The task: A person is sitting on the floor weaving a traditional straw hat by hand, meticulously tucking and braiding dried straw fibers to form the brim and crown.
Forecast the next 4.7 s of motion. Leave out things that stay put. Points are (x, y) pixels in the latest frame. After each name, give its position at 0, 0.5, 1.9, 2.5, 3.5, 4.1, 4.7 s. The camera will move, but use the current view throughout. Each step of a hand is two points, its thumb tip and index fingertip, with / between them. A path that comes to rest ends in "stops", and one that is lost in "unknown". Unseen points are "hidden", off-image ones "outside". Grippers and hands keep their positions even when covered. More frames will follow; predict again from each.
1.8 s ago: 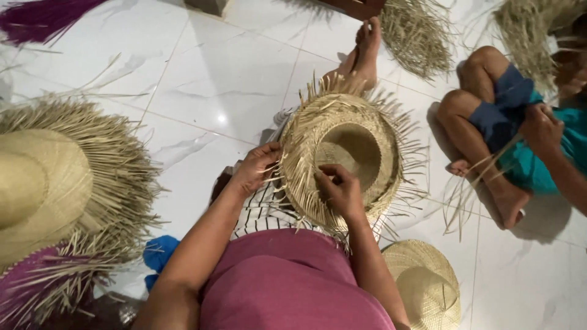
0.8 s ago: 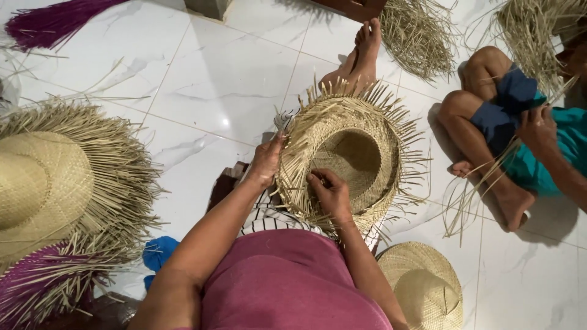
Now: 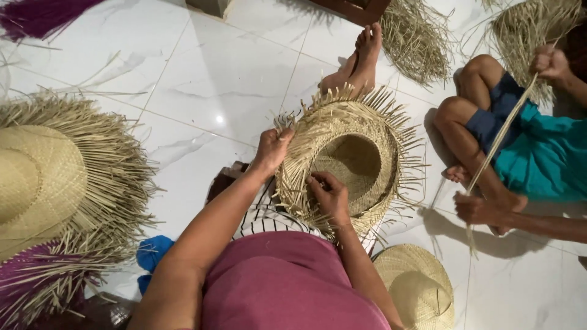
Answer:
straw hat with spiky fringe: (342, 166) (339, 168) (344, 159) (342, 162) (353, 155) (347, 156) (344, 172)
left hand: (292, 131)/(290, 145) (296, 145)/(299, 130) (291, 159)/(286, 169) (291, 159)/(290, 157) (261, 111)/(296, 125) (289, 159)/(290, 154) (295, 132)/(296, 143)
right hand: (306, 180)/(309, 176) (307, 181)/(310, 178) (318, 151)/(318, 155) (315, 156)/(316, 159) (339, 139)/(340, 145) (316, 171)/(317, 163) (310, 190)/(311, 186)

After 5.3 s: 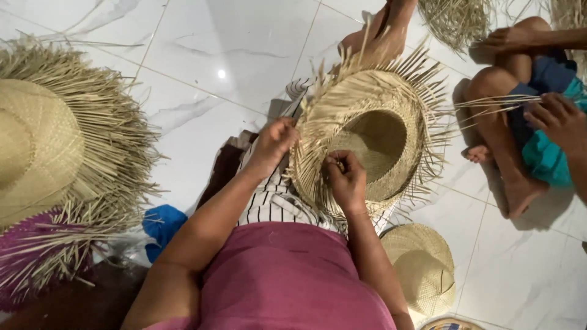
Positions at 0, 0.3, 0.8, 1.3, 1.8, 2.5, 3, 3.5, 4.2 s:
straw hat with spiky fringe: (360, 145) (348, 140) (321, 97) outside outside (253, 8) (277, 9) outside outside
left hand: (300, 128)/(298, 134) (304, 155)/(302, 130) (266, 50)/(273, 71) outside (361, 139)/(357, 131) (236, 48)/(223, 48) (256, 54)/(256, 49) (368, 84)/(383, 43) (350, 122)/(352, 118)
right hand: (327, 162)/(328, 159) (330, 151)/(331, 150) (367, 145)/(372, 139) (357, 159)/(361, 162) (350, 165)/(350, 168) (353, 166)/(353, 167) (356, 168)/(356, 170) (370, 181)/(372, 176) (382, 252)/(392, 264)

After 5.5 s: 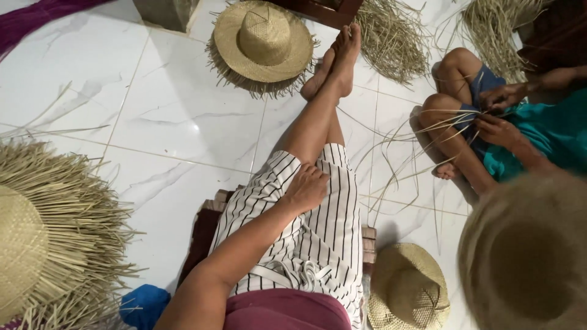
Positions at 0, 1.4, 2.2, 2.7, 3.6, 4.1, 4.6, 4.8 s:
left hand: (328, 184)/(326, 181) (265, 190)/(269, 179) (275, 203)/(273, 188) (272, 193)/(277, 195) (280, 187)/(281, 191) (274, 177)/(269, 199) (275, 191)/(274, 182) (278, 178)/(278, 188)

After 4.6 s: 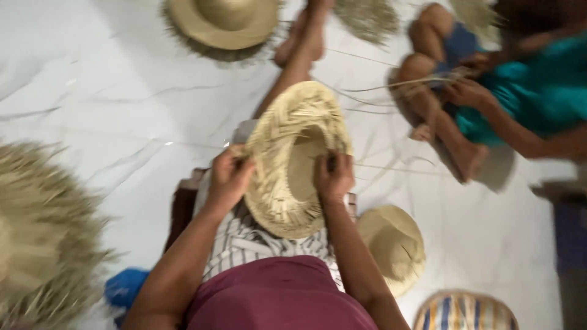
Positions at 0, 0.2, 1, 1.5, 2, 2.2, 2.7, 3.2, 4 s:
straw hat with tucked strands: (299, 159) (299, 162) (297, 163) (295, 169) stops
left hand: (254, 165)/(252, 156) (256, 151)/(256, 161) (257, 154)/(259, 144) (233, 172)/(242, 188) (245, 200)/(244, 188) (242, 189)/(246, 184) (240, 177)/(244, 197) (246, 182)/(247, 186) (247, 180)/(254, 169)
right hand: (323, 157)/(329, 154) (322, 158)/(329, 155) (321, 161)/(328, 156) (329, 159)/(334, 146) (319, 166)/(324, 157) (319, 167)/(324, 158) (317, 168)/(324, 160) stops

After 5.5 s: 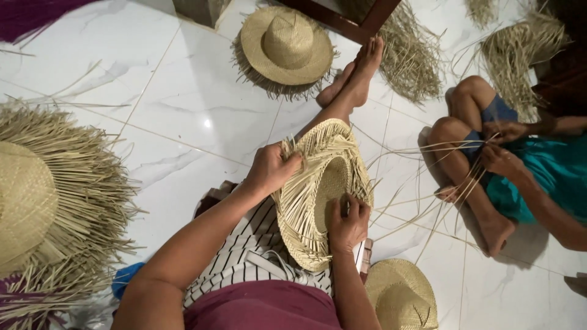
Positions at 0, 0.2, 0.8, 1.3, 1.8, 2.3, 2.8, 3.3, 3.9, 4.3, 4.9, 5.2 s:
left hand: (298, 159)/(289, 171) (299, 153)/(291, 177) (289, 220)/(287, 206) (276, 192)/(273, 219) (286, 200)/(286, 200) (283, 192)/(276, 212) (287, 199)/(284, 202) (285, 206)/(287, 202) (288, 195)/(287, 194) (282, 192)/(280, 206) (289, 181)/(289, 191) (285, 184)/(287, 201)
right hand: (335, 200)/(346, 196) (346, 202)/(357, 197) (338, 201)/(360, 188) (335, 202)/(360, 188) (334, 202)/(359, 188) (332, 201)/(359, 187) (333, 201)/(359, 188) (333, 200)/(358, 187) (331, 202)/(358, 188) (332, 201)/(359, 188) (332, 202)/(358, 189) (345, 197)/(361, 180)

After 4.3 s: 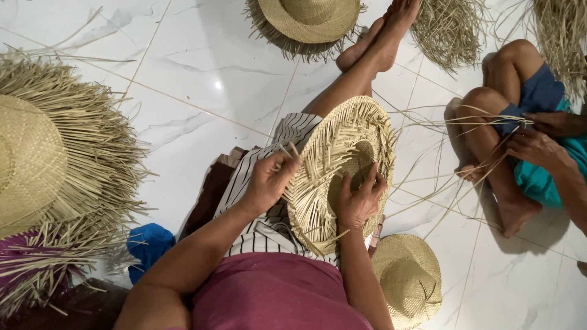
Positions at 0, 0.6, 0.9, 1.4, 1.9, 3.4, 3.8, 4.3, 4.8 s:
straw hat with tucked strands: (340, 173) (339, 174) (340, 177) (345, 175) (344, 176) (362, 156) (367, 160) (371, 171) (365, 170)
left hand: (296, 162)/(293, 176) (305, 151)/(303, 161) (300, 153)/(300, 172) (294, 199)/(293, 188) (296, 185)/(297, 195) (290, 160)/(291, 170) (296, 177)/(305, 169) (311, 178)/(299, 199) (298, 188)/(310, 177)
right hand: (346, 174)/(376, 163) (345, 175)/(375, 164) (359, 171)/(379, 155) (350, 173)/(378, 159) (350, 172)/(378, 157) (332, 181)/(324, 184) (338, 185)/(332, 184) (330, 199)/(325, 201) (328, 200)/(325, 201)

